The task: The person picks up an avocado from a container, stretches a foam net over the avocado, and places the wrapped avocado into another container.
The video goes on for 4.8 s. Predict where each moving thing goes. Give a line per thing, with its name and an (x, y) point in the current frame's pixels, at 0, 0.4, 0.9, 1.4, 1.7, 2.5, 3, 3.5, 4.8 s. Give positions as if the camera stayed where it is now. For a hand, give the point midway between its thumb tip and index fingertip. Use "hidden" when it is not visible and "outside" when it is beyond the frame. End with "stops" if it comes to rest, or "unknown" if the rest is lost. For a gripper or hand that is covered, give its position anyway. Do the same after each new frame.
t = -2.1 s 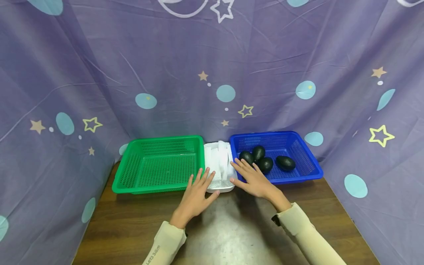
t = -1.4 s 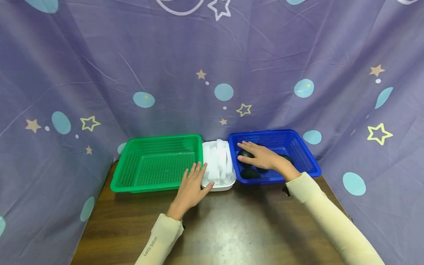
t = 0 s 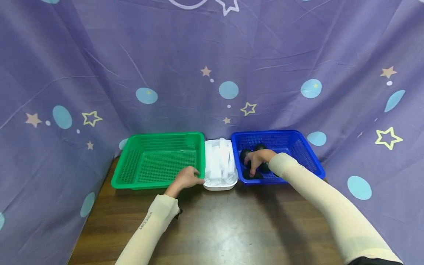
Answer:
dark green avocado: (252, 174) (252, 174) (251, 173) (251, 174) (255, 169) (251, 156) (241, 185) (232, 210) (228, 220)
right hand: (243, 171) (243, 175) (243, 176) (243, 176) (245, 170) (242, 159) (232, 186) (225, 212) (222, 221)

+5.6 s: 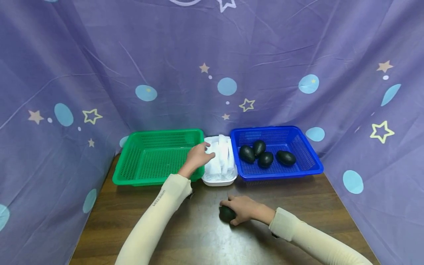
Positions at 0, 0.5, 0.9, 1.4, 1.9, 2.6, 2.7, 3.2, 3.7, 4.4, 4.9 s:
white foam net sleeve: (223, 149) (223, 149) (223, 149) (223, 150) (223, 149) (220, 144) (223, 142) (220, 137) (216, 133) (205, 170) (209, 189)
left hand: (207, 150) (212, 152) (215, 151) (214, 154) (213, 153) (214, 150) (214, 149) (211, 145) (205, 142) (196, 179) (199, 198)
right hand: (221, 215) (222, 214) (221, 214) (221, 215) (222, 214) (221, 214) (221, 213) (220, 210) (221, 208) (218, 199) (219, 200)

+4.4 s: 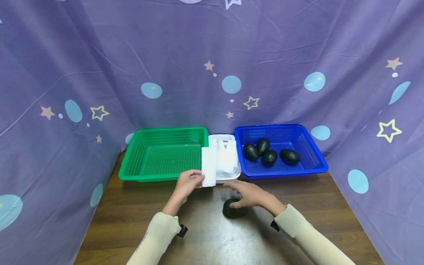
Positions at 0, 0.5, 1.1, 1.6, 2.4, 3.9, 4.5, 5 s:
white foam net sleeve: (209, 167) (213, 186) (214, 190) (213, 192) (214, 191) (219, 183) stops
left hand: (200, 175) (203, 194) (205, 199) (204, 201) (210, 202) (205, 191) (212, 187) (202, 192)
right hand: (222, 196) (222, 197) (221, 196) (215, 203) (212, 206) (225, 181) (222, 183) (230, 180)

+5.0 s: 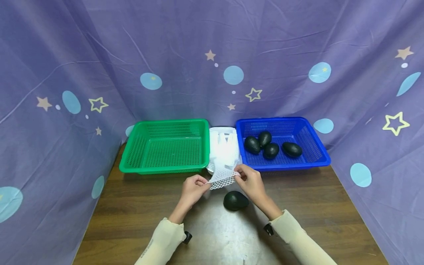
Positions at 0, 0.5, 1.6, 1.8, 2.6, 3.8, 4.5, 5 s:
white foam net sleeve: (222, 177) (214, 182) (213, 181) (213, 181) (209, 191) (212, 196) stops
left hand: (203, 185) (198, 188) (197, 185) (199, 186) (199, 194) (206, 193) stops
right hand: (231, 173) (222, 180) (225, 180) (224, 181) (214, 192) (216, 191) (228, 198) (228, 200)

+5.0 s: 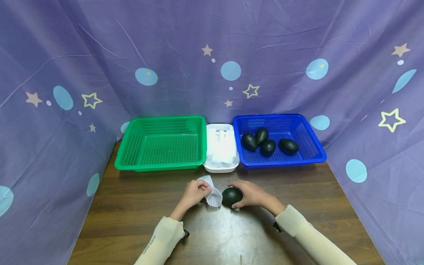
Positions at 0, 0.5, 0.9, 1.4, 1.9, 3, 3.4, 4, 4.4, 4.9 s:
dark green avocado: (232, 197) (232, 196) (235, 193) (236, 189) (230, 195) (225, 194) (225, 194) (225, 194) (226, 192) (224, 194)
white foam net sleeve: (211, 192) (212, 192) (213, 192) (214, 191) (211, 188) (209, 183) (205, 180) (207, 178) (210, 178) (207, 180)
left hand: (205, 190) (206, 190) (207, 190) (208, 189) (209, 188) stops
right hand: (225, 196) (225, 197) (228, 192) (228, 189) (222, 196) (219, 193) stops

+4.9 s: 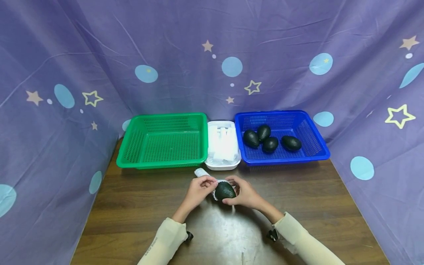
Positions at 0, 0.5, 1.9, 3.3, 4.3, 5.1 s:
dark green avocado: (225, 192) (224, 191) (219, 187) (223, 185) (218, 183) (216, 183)
left hand: (212, 183) (214, 184) (203, 184) (214, 188) (209, 180) (208, 176)

